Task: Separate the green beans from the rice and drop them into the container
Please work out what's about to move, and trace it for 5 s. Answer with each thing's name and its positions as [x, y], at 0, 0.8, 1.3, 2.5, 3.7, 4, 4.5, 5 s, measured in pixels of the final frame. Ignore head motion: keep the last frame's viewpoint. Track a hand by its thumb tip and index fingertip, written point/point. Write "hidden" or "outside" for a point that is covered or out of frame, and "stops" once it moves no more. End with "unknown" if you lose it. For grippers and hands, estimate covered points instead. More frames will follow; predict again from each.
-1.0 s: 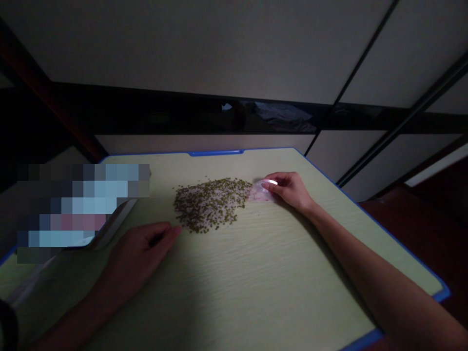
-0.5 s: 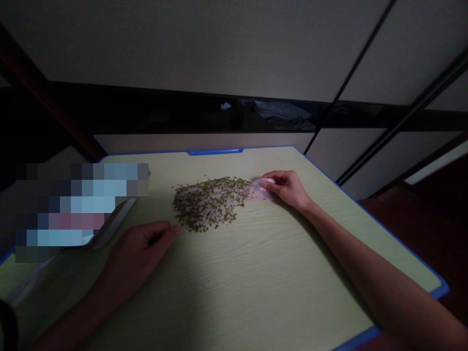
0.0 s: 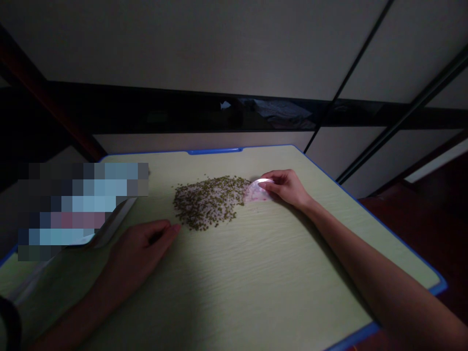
clear pink plastic protractor: [258, 191] [254, 195] [257, 208] [281, 250] [315, 298] [328, 320] stops
right hand: [259, 185]/[258, 185] [255, 188]/[254, 187] [255, 202]/[254, 199] [272, 243]/[271, 243] [308, 285]/[311, 276] [314, 299]/[319, 290] [316, 300]/[322, 293] [319, 302]/[320, 295]

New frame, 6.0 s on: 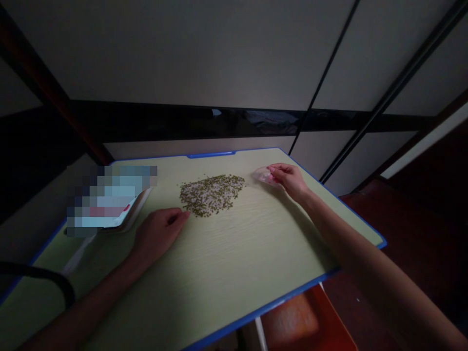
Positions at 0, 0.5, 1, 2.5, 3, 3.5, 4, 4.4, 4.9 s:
clear pink plastic protractor: [263, 176] [253, 179] [253, 181] [251, 184] [250, 185] [251, 187] [250, 190] [251, 193] [251, 195]
right hand: [268, 168]/[268, 170] [258, 172]/[258, 174] [254, 175]/[255, 177] [250, 179]/[250, 180] [249, 180]/[248, 181] [250, 182]/[249, 183] [249, 185]/[250, 185] [248, 185]/[251, 188] [247, 190]/[254, 192]

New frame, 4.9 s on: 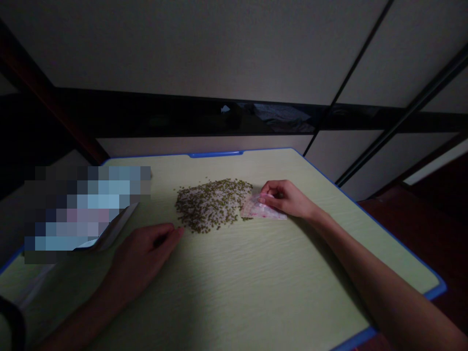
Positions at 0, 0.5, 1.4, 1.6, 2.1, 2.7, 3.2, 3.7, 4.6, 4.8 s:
clear pink plastic protractor: [261, 207] [261, 214] [254, 228] [251, 232] [250, 230] [260, 245] [242, 257] [228, 277] [231, 292] [241, 300]
small bunch of green beans: [247, 218] [247, 224] [243, 240] [242, 244] [241, 252] [241, 252] [233, 268] [225, 295] [218, 337] [218, 337]
right hand: [257, 201]/[264, 203] [256, 207]/[264, 206] [250, 219]/[259, 217] [246, 224]/[255, 221] [246, 219]/[254, 219] [261, 235]/[269, 238] [245, 246]/[249, 248] [230, 266]/[235, 264] [232, 280]/[236, 279] [247, 283]/[253, 287]

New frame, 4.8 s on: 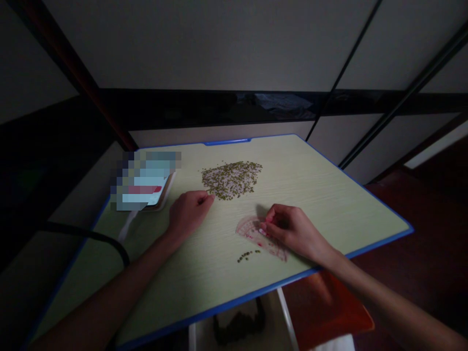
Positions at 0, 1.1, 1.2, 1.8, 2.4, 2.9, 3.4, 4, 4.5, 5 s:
clear pink plastic protractor: [260, 237] [240, 261] [240, 266] [243, 280] [243, 276] [277, 157] [274, 159] [272, 162] [267, 165] [265, 166]
small bunch of green beans: [246, 255] [242, 279] [241, 284] [242, 298] hidden hidden hidden hidden hidden hidden
right hand: [263, 226]/[267, 229] [239, 251]/[234, 249] [238, 255]/[234, 253] [239, 269]/[234, 268] [241, 262]/[236, 262] [279, 153]/[281, 156] [278, 156]/[281, 155] [276, 161]/[276, 156] [270, 164]/[269, 160] [269, 165]/[267, 161]

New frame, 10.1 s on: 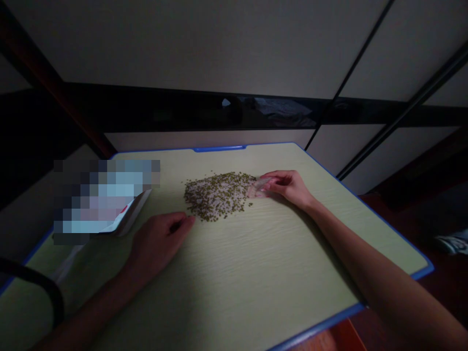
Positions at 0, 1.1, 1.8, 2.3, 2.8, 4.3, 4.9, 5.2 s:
clear pink plastic protractor: [262, 186] [268, 183] [262, 184] [260, 189] [260, 187] [256, 196] [257, 206] [265, 211]
small bunch of green beans: hidden hidden hidden [248, 204] [248, 204] [249, 209] [254, 219] [256, 222]
right hand: [263, 187]/[258, 180] [268, 182]/[264, 177] [264, 185]/[260, 178] [265, 189]/[259, 182] [263, 187]/[257, 181] [260, 195]/[253, 189] [259, 204]/[257, 202] [261, 210]/[267, 207]

